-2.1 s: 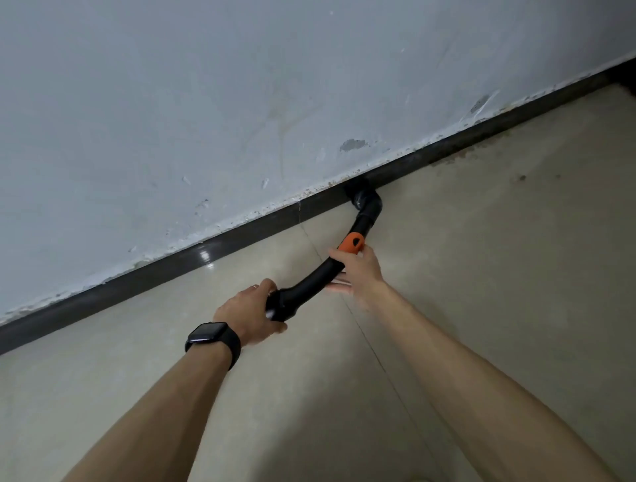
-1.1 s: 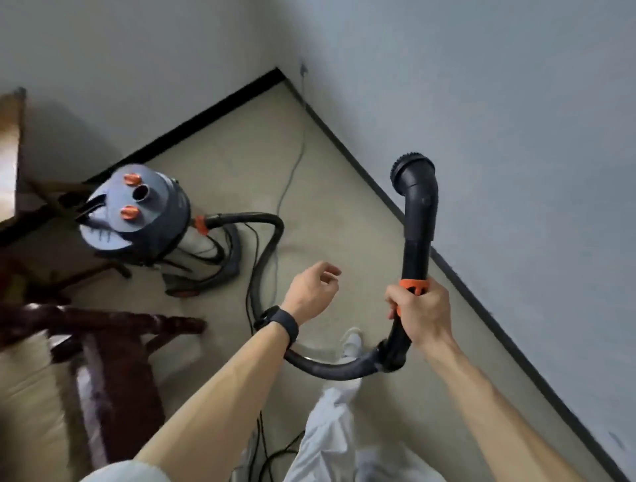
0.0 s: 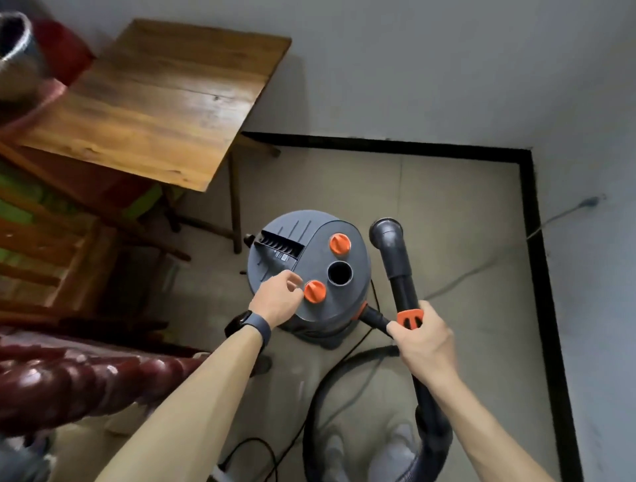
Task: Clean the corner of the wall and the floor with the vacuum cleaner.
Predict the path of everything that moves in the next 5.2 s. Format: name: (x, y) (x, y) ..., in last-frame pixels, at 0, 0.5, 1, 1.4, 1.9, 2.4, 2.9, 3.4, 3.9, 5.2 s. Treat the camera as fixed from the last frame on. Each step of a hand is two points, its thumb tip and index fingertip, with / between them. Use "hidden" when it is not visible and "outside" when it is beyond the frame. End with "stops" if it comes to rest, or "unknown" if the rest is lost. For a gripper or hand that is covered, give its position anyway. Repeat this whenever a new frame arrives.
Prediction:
black vacuum hose wand with orange collar and brush nozzle: (409, 318) (396, 292) (408, 302) (445, 324) outside hidden hidden hidden hidden hidden
grey canister vacuum cleaner with orange knobs: (310, 273) (306, 274) (304, 277) (304, 294) (334, 317) (400, 399) outside outside outside outside
left hand: (299, 289)/(301, 284) (296, 244)/(285, 255) (289, 229)/(291, 236) (300, 256)/(298, 254) (359, 285)/(360, 288) outside outside outside unknown
right hand: (392, 322)/(407, 326) (383, 297)/(394, 296) (395, 307)/(404, 305) (430, 326)/(442, 326) outside unknown

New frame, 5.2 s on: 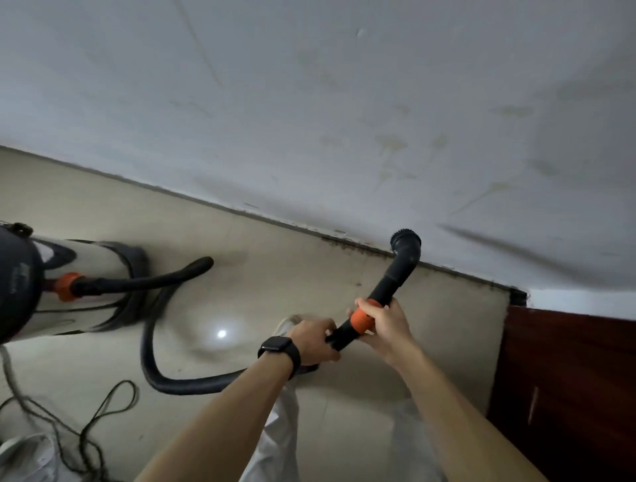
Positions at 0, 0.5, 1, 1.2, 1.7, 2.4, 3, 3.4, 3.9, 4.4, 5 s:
black vacuum hose wand with orange collar and brush nozzle: (365, 315) (383, 347) (351, 348) (341, 340) (338, 316) (309, 327) (317, 297) (318, 290) (318, 283) (344, 293) (364, 326)
left hand: (343, 356)/(336, 336) (368, 372)/(368, 360) (335, 370)/(333, 356) (328, 365)/(324, 351) (326, 344)/(318, 332) (302, 352)/(296, 341) (313, 320)/(309, 315) (308, 322)/(307, 310) (308, 315)/(306, 306) (323, 325)/(322, 311) (337, 348)/(341, 334)
right hand: (354, 304)/(365, 297) (381, 330)/(389, 324) (351, 336)/(355, 338) (340, 328)/(346, 328) (335, 305)/(338, 305) (306, 316)/(310, 316) (308, 302)/(312, 300) (310, 295)/(314, 292) (311, 288)/(316, 284) (334, 296)/(342, 293) (373, 317)/(373, 320)

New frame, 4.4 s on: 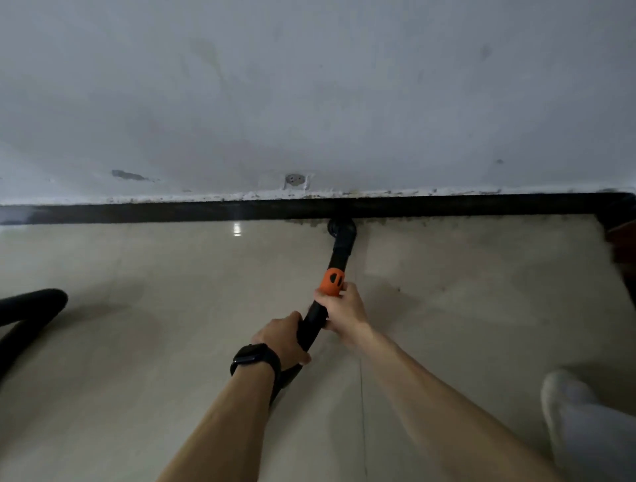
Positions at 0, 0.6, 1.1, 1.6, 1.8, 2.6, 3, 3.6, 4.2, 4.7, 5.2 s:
black vacuum hose wand with orange collar and brush nozzle: (332, 282) (390, 336) (320, 318) (345, 291) (325, 286) (289, 278) (292, 275) (338, 285) (312, 280) (287, 282) (354, 302)
left hand: (308, 356)/(301, 329) (351, 399)/(352, 369) (313, 395)/(301, 373) (343, 364)/(328, 348) (328, 358)/(315, 347) (279, 344)/(272, 330) (292, 344)/(286, 334) (326, 355)/(320, 344) (302, 344)/(296, 334) (289, 347)/(276, 336) (325, 362)/(324, 347)
right hand: (315, 294)/(329, 288) (400, 312)/(402, 323) (319, 298)/(319, 307) (337, 287)/(340, 291) (313, 291)/(318, 297) (277, 284)/(291, 284) (280, 282)/(292, 284) (325, 291)/(337, 292) (297, 285)/(315, 285) (275, 293)/(291, 290) (339, 305)/(352, 310)

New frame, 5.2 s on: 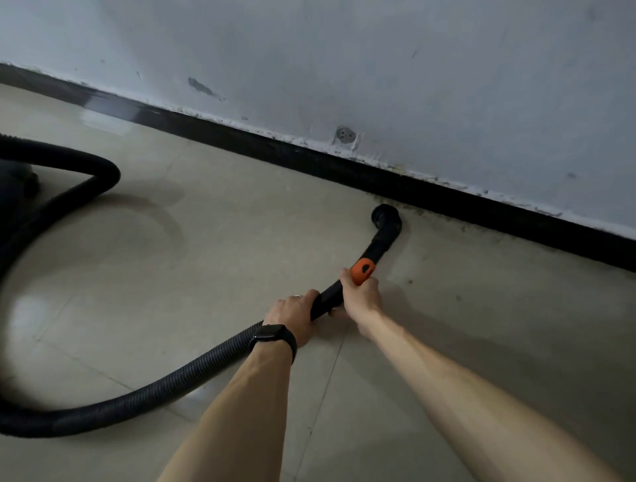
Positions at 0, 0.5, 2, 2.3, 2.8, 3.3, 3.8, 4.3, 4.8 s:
black vacuum hose wand with orange collar and brush nozzle: (361, 271) (364, 253) (294, 227) (282, 224) (298, 227) (357, 270) (378, 272) (382, 261) (353, 251)
left hand: (312, 314)/(316, 301) (330, 305)/(324, 289) (259, 274)/(262, 257) (249, 270)/(251, 255) (273, 280)/(273, 268) (313, 317)/(316, 301) (337, 314)/(338, 303) (342, 306)/(343, 291) (320, 300)/(318, 285)
right hand: (345, 269)/(357, 282) (344, 266)/(350, 272) (274, 241)/(283, 245) (264, 238)/(272, 243) (277, 242)/(287, 245) (333, 283)/(352, 277) (359, 285)/(376, 279) (363, 266)/(375, 265) (338, 260)/(350, 255)

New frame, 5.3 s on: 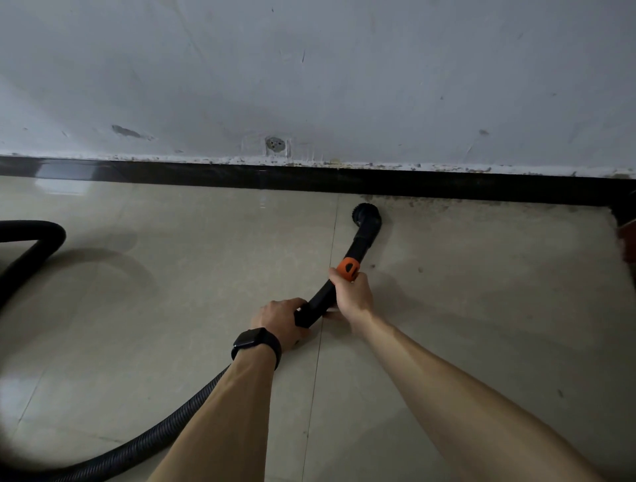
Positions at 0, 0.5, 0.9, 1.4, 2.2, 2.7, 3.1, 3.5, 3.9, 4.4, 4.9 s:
black vacuum hose wand with orange collar and brush nozzle: (347, 269) (338, 254) (316, 243) (340, 265) (350, 248) (309, 247) (349, 272) (354, 322) (312, 325) (334, 330) (299, 308)
left hand: (306, 324)/(308, 306) (303, 312)/(301, 294) (286, 301)/(281, 288) (298, 317)/(296, 304) (313, 301)/(311, 289) (271, 305)/(274, 286) (302, 320)/(312, 293) (288, 358)/(309, 337) (255, 371)/(270, 349) (274, 366)/(290, 341) (260, 360)/(260, 337)
right hand: (328, 269)/(341, 279) (326, 250)/(337, 262) (304, 241)/(320, 251) (325, 262)/(341, 274) (338, 247)/(345, 257) (296, 246)/(307, 255) (335, 269)/(345, 281) (368, 292)/(371, 303) (320, 292)/(332, 304) (357, 299)/(366, 311) (306, 274)/(321, 284)

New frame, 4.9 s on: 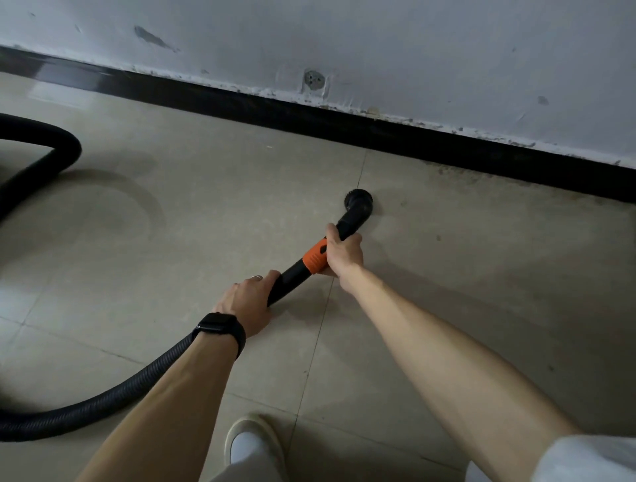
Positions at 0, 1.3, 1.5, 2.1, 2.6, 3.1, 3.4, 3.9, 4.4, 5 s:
black vacuum hose wand with orange collar and brush nozzle: (317, 256) (411, 229) (411, 219) (384, 206) (426, 236) (448, 223) (438, 218) (421, 238) (473, 270) (473, 236)
left hand: (273, 300)/(275, 278) (354, 255)/(365, 242) (355, 250)/(366, 235) (336, 246)/(346, 234) (375, 270)/(383, 256) (404, 263)/(407, 248) (399, 261)/(402, 241) (377, 276)/(383, 254) (413, 293)/(424, 273) (416, 265)/(436, 235)
right hand: (329, 223)/(340, 237) (399, 219)/(400, 228) (403, 213)/(406, 219) (369, 195)/(382, 208) (412, 223)/(424, 234) (440, 213)/(443, 219) (430, 209)/(436, 217) (415, 224)/(425, 234) (466, 255)/(470, 260) (463, 222)/(465, 229)

